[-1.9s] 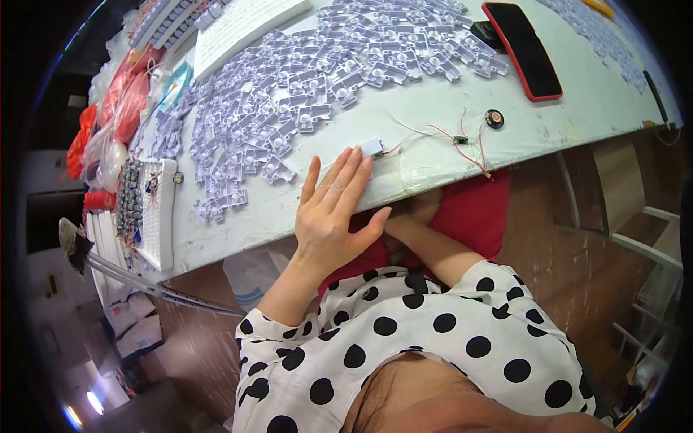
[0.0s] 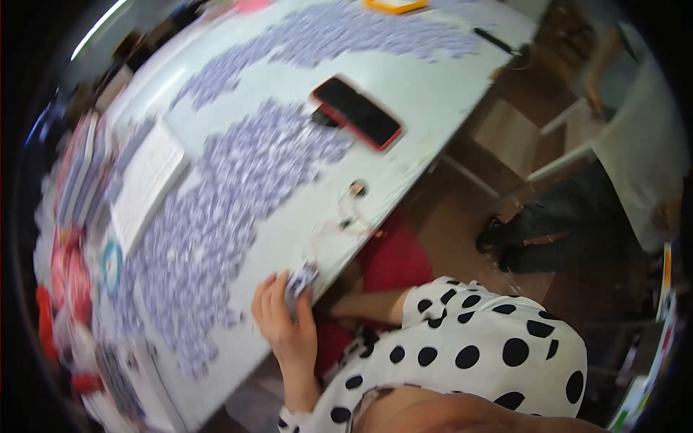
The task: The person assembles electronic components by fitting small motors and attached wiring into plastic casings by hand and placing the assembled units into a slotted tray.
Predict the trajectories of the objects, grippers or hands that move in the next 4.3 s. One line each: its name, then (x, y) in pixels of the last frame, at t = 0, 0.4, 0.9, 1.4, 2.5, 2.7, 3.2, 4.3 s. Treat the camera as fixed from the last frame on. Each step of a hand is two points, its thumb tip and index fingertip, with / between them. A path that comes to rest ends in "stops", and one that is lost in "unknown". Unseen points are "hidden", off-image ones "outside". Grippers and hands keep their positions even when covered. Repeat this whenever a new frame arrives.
assembled lavender motor unit with wires and speaker: (300, 283) (227, 280) (121, 302) (48, 230) (98, 189) (97, 191) (97, 183) hidden
left hand: (289, 303)/(272, 288) (233, 298)/(209, 275) (128, 316)/(104, 284) (53, 231)/(44, 210) (93, 195)/(87, 189) (92, 198)/(84, 191) (93, 190)/(88, 186) (123, 174)/(118, 175)
right hand: (312, 295)/(313, 280) (309, 298)/(303, 285) (307, 298)/(299, 289) (339, 361)/(331, 361) (122, 169)/(123, 168) (123, 170)/(123, 168) (126, 168)/(130, 164) (118, 148)/(119, 148)

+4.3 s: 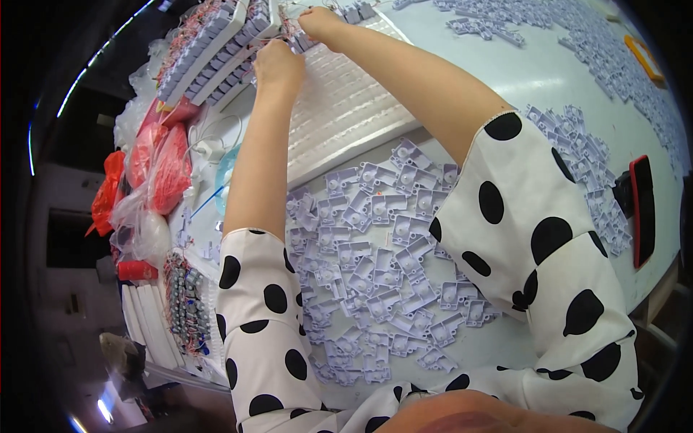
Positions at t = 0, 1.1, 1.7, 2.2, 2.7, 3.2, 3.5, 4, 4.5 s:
lavender plastic casing base: (437, 362) (437, 362) (437, 362) (437, 362) (437, 362) (437, 362) (437, 362) (437, 362) (495, 346)
left hand: (299, 54)/(289, 53) (273, 178)/(274, 166) (287, 51)/(279, 50) (280, 48)/(269, 51) (246, 58)/(236, 63) (288, 344)/(273, 326) (381, 380)/(368, 375) (396, 379)/(392, 379) (355, 393)/(350, 393)
right hand: (295, 20)/(294, 21) (528, 392)/(520, 390) (558, 329)/(568, 308) (556, 336)/(562, 316) (552, 337)/(558, 319) (545, 314)/(551, 301) (544, 308)/(549, 297) (474, 358)/(484, 340) (504, 333)/(505, 325)

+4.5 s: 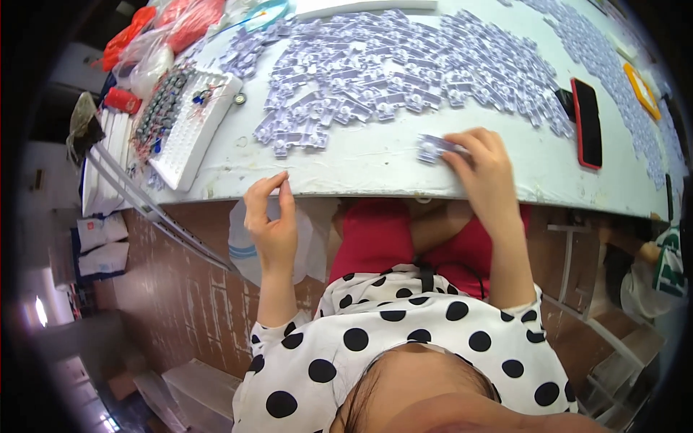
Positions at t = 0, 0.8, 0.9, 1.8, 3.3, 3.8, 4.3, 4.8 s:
lavender plastic casing base: (437, 148) (459, 149) (458, 146) stops
small motor with blue cap, wires and speaker: hidden hidden hidden hidden (146, 138) (140, 148) (368, 167) (495, 177)
left hand: (285, 184)/(281, 173) (187, 96)/(187, 91) (187, 91)/(186, 86) (132, 84)/(135, 80) (60, 92)/(60, 88) (53, 122)/(52, 115) unknown
right hand: (447, 154)/(449, 141) (472, 161)/(470, 142) (473, 161)/(471, 142) (469, 155)/(470, 141) (164, 130)/(157, 93) (194, 114)/(190, 87) (369, 166)/(347, 131) (506, 186)/(494, 164)

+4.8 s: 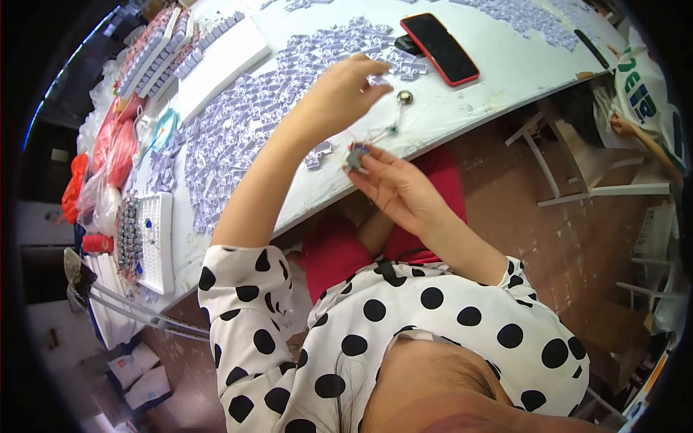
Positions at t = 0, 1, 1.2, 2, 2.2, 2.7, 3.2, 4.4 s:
lavender plastic casing base: (318, 154) (318, 154) (318, 154) (318, 154) (318, 154) (320, 170) (318, 175) (325, 175)
small motor with blue cap, wires and speaker: (356, 157) (343, 158) (340, 160) (345, 169) (350, 164) (326, 155) (321, 164) (327, 165)
left hand: (386, 90)/(388, 74) (340, 171)/(334, 151) (338, 173)/(332, 153) (340, 184)/(339, 160) (338, 179)/(331, 149) (319, 185)/(309, 163) (319, 187)/(308, 166) (171, 155)/(156, 149)
right hand: (367, 158)/(352, 147) (348, 166)/(355, 158) (356, 163)/(358, 157) (357, 169)/(348, 158) (361, 163)/(354, 151) (338, 154)/(331, 144) (339, 163)/(328, 157) (338, 168)/(333, 160)

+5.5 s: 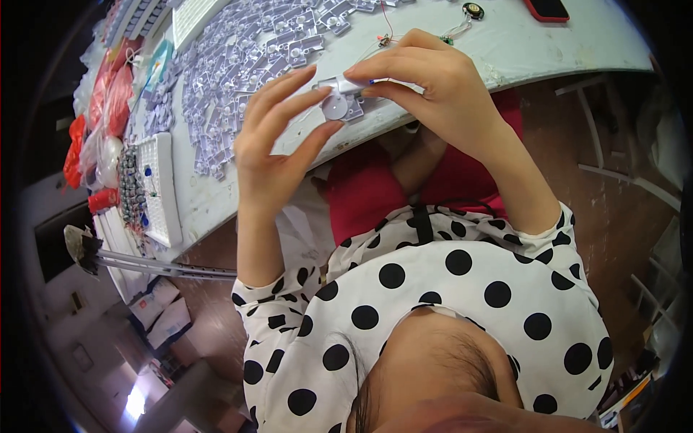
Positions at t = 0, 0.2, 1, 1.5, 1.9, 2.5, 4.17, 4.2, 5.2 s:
lavender plastic casing base: (353, 109) (353, 109) (332, 111) (328, 113) (344, 105) (357, 99) (367, 112) (364, 107) hidden
small motor with blue cap, wires and speaker: (365, 83) (363, 84) (355, 87) (351, 87) (361, 85) (367, 81) (379, 103) (378, 97) hidden
lavender plastic casing cover with round cap: (338, 100) (337, 106) (315, 102) (314, 102) (330, 100) (345, 94) (360, 107) (357, 101) hidden
left hand: (329, 123)/(319, 86) (336, 130)/(331, 100) (313, 129)/(299, 107) (313, 129)/(300, 107) (323, 127)/(316, 105) (337, 123)/(328, 102) (354, 128)/(349, 92) (353, 121)/(344, 83) unknown
right hand: (371, 84)/(357, 72) (368, 90)/(354, 78) (394, 84)/(403, 85) (403, 79)/(400, 81) (395, 85)/(399, 88) (389, 90)/(389, 88) (388, 115)/(372, 91) (386, 109)/(371, 84) outside

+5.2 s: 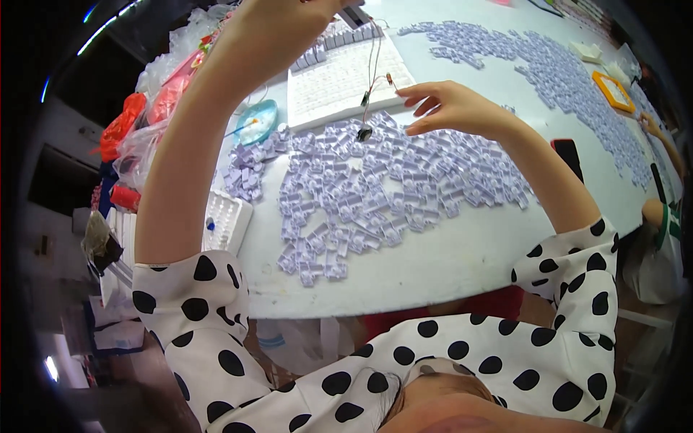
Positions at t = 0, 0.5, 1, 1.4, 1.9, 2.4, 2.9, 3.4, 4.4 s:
lavender plastic casing base: (353, 16) outside (298, 38) hidden hidden hidden hidden hidden hidden
small motor with blue cap, wires and speaker: (360, 17) outside (309, 33) hidden hidden hidden hidden hidden hidden
lavender plastic casing cover with round cap: (348, 13) outside (295, 36) hidden hidden hidden hidden hidden hidden
left hand: outside (315, 0)/outside (302, 40)/(292, 32) (304, 36)/(297, 33) (302, 34)/(295, 30) (303, 31)/(297, 28) (300, 31)/(294, 29) (305, 25)/(299, 19) (330, 47)/(324, 46)
right hand: (405, 131)/(397, 89) (335, 61)/(340, 52) (329, 52)/(332, 47) (332, 53)/(332, 48) (329, 45)/(330, 49) (328, 49)/(324, 50) (331, 44)/(333, 45) (354, 43)/(342, 34) (364, 61)/(362, 63)

